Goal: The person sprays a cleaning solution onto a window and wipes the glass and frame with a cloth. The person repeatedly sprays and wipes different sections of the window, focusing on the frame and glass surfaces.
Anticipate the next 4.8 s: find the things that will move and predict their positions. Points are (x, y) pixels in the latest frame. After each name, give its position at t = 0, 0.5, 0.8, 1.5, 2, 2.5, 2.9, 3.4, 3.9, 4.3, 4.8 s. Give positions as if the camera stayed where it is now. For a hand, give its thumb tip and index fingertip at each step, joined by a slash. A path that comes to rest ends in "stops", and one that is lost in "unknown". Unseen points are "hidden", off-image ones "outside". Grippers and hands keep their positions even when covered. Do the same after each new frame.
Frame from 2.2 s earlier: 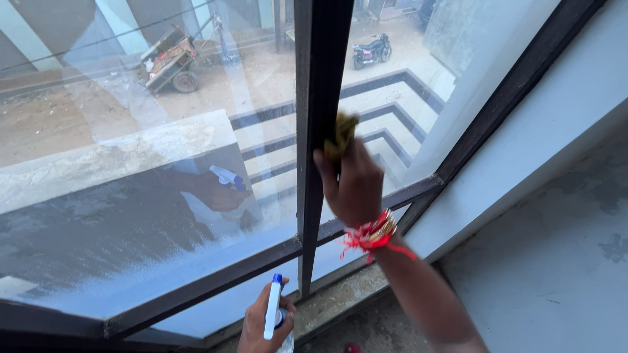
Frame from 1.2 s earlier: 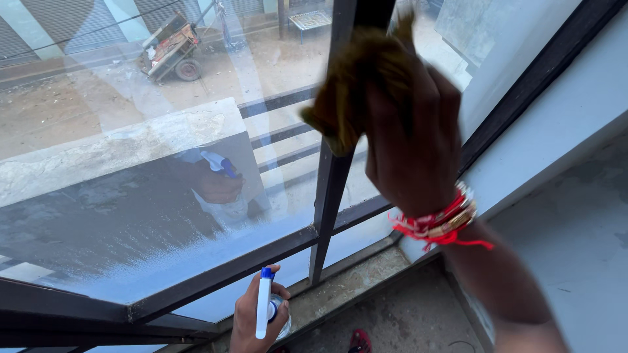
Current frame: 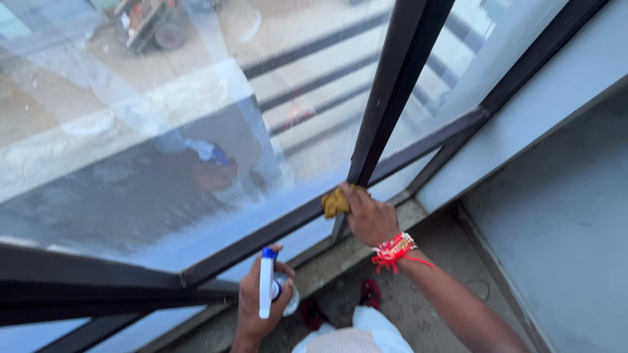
yellow cloth: (339, 200) (336, 195) (335, 206) (351, 187) (351, 179) (344, 182) (313, 203) (296, 216) (290, 217) (315, 198) (313, 203)
spray bottle with blue nozzle: (270, 288) (301, 289) (325, 279) (348, 277) (311, 284) (284, 289) (284, 291) (266, 294) (252, 301) (235, 319) (236, 322)
left hand: (290, 282)/(279, 244) (317, 289)/(309, 253) (339, 278)/(327, 244) (363, 274)/(348, 241) (328, 279)/(315, 246) (301, 291)/(289, 256) (301, 292)/(288, 257) (282, 292)/(267, 260) (267, 300)/(252, 266) (251, 315)/(236, 282) (255, 317)/(239, 284)
right hand: (351, 214)/(343, 185) (348, 203)/(338, 181) (336, 223)/(329, 195) (348, 208)/(348, 171) (346, 191)/(346, 168) (339, 189)/(337, 174) (317, 212)/(314, 198) (306, 224)/(294, 206) (287, 234)/(284, 209) (311, 213)/(318, 184) (319, 209)/(314, 187)

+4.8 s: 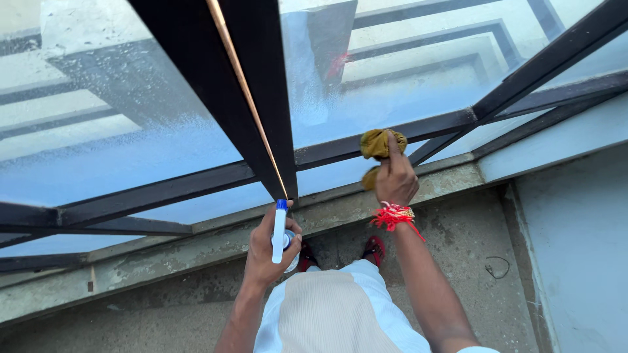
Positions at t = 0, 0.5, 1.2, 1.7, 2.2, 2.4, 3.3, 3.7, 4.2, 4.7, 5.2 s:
yellow cloth: (381, 147) (342, 153) (383, 145) (351, 151) (358, 151) (334, 154) (322, 151) (334, 153) (415, 132) (355, 147) (362, 145)
spray bottle with blue nozzle: (281, 236) (282, 239) (285, 230) (282, 235) (281, 237) (288, 236) (272, 239) (274, 246) (281, 239) (301, 234) (309, 230)
left hand: (298, 238)/(291, 202) (299, 240)/(291, 204) (298, 232)/(292, 202) (298, 238)/(292, 206) (293, 241)/(288, 208) (297, 241)/(293, 209) (290, 241)/(282, 210) (289, 248)/(281, 217) (296, 242)/(289, 211) (315, 238)/(313, 206) (322, 233)/(316, 202)
right hand: (384, 157)/(390, 130) (351, 166)/(349, 140) (383, 153)/(395, 129) (352, 159)/(361, 136) (345, 166)/(369, 139) (319, 170)/(339, 138) (314, 180)/(315, 166) (328, 161)/(341, 146) (418, 145)/(414, 128) (354, 175)/(357, 160) (349, 177)/(359, 153)

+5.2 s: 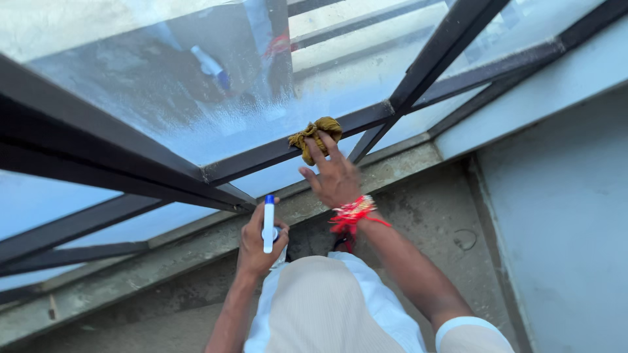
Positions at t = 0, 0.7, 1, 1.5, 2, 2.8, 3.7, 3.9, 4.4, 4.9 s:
yellow cloth: (315, 137) (390, 112) (372, 122) (393, 128) (388, 129) (335, 143) (344, 155) (422, 136) (364, 140) (337, 147)
spray bottle with blue nozzle: (270, 229) (317, 218) (314, 211) (286, 226) (255, 232) (212, 236) (260, 217) (271, 220) (273, 221) (248, 216)
left hand: (284, 232)/(275, 200) (329, 221)/(323, 186) (329, 210)/(320, 178) (302, 228)/(292, 196) (270, 232)/(262, 199) (227, 239)/(223, 205) (276, 219)/(272, 186) (289, 221)/(284, 185) (291, 222)/(282, 186) (265, 219)/(258, 183)
right hand: (306, 171)/(312, 146) (386, 144)/(393, 111) (358, 148)/(367, 117) (377, 133)/(397, 126) (386, 130)/(402, 125) (335, 138)/(346, 135) (350, 146)/(356, 145) (423, 129)/(428, 132) (366, 139)/(370, 143) (332, 148)/(345, 140)

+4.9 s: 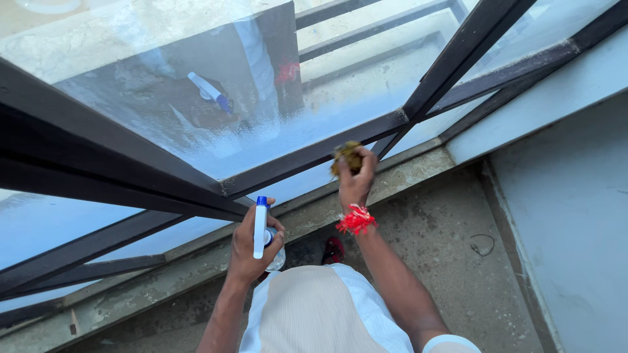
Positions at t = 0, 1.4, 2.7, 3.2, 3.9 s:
yellow cloth: (346, 158) (349, 144) (224, 180) (229, 183) (216, 188)
spray bottle with blue nozzle: (263, 233) (220, 247) (165, 278) (156, 275) (141, 278)
left hand: (280, 235)/(272, 200) (238, 246)/(228, 214) (185, 275)/(172, 244) (173, 274)/(162, 241) (158, 279)/(146, 245)
right hand: (341, 160)/(354, 151) (347, 146)/(359, 141) (215, 185)/(213, 180) (223, 196)/(217, 185) (206, 197)/(203, 191)

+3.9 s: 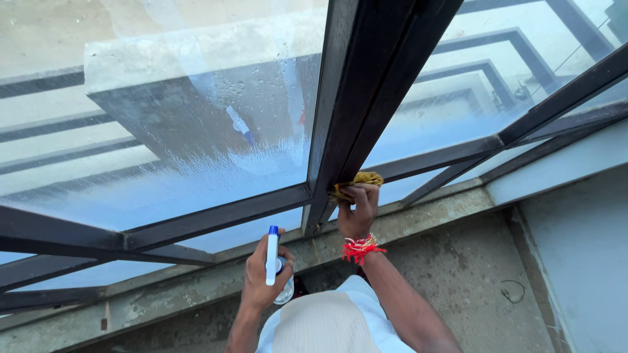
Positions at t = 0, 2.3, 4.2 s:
spray bottle with blue nozzle: (275, 262) (272, 317) (247, 291)
left hand: (289, 265)/(282, 231) (287, 317)/(277, 279) (260, 298)/(262, 257)

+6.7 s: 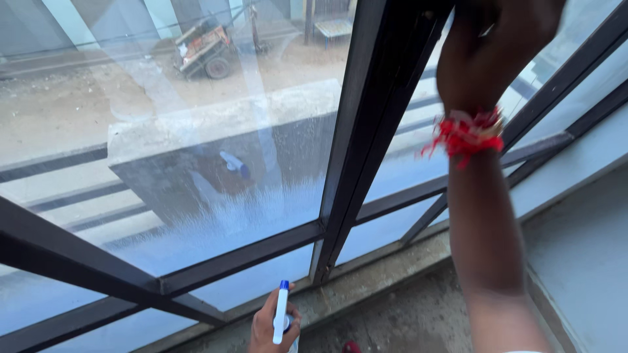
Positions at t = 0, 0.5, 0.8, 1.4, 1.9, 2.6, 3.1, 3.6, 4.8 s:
yellow cloth: hidden hidden (382, 136) (371, 197) (378, 168) (383, 163) (353, 137) (333, 202) (374, 140)
spray bottle with blue nozzle: (283, 318) (284, 321) (288, 318) (284, 318) (285, 317) (284, 310) (255, 267) (210, 268) (198, 275)
left hand: (296, 322)/(290, 281) (298, 323)/(292, 284) (299, 322)/(294, 283) (297, 321)/(292, 283) (299, 318)/(294, 280) (299, 311)/(292, 274) (275, 254)/(264, 220) (227, 263)/(221, 229) (216, 268)/(207, 233)
right hand: (462, 13)/(459, 6) (436, 58)/(436, 42) (374, 142)/(375, 127) (354, 197)/(358, 186) (359, 174)/(370, 164) (355, 178)/(355, 168) (339, 156)/(340, 132) (322, 214)/(309, 195) (341, 148)/(342, 130)

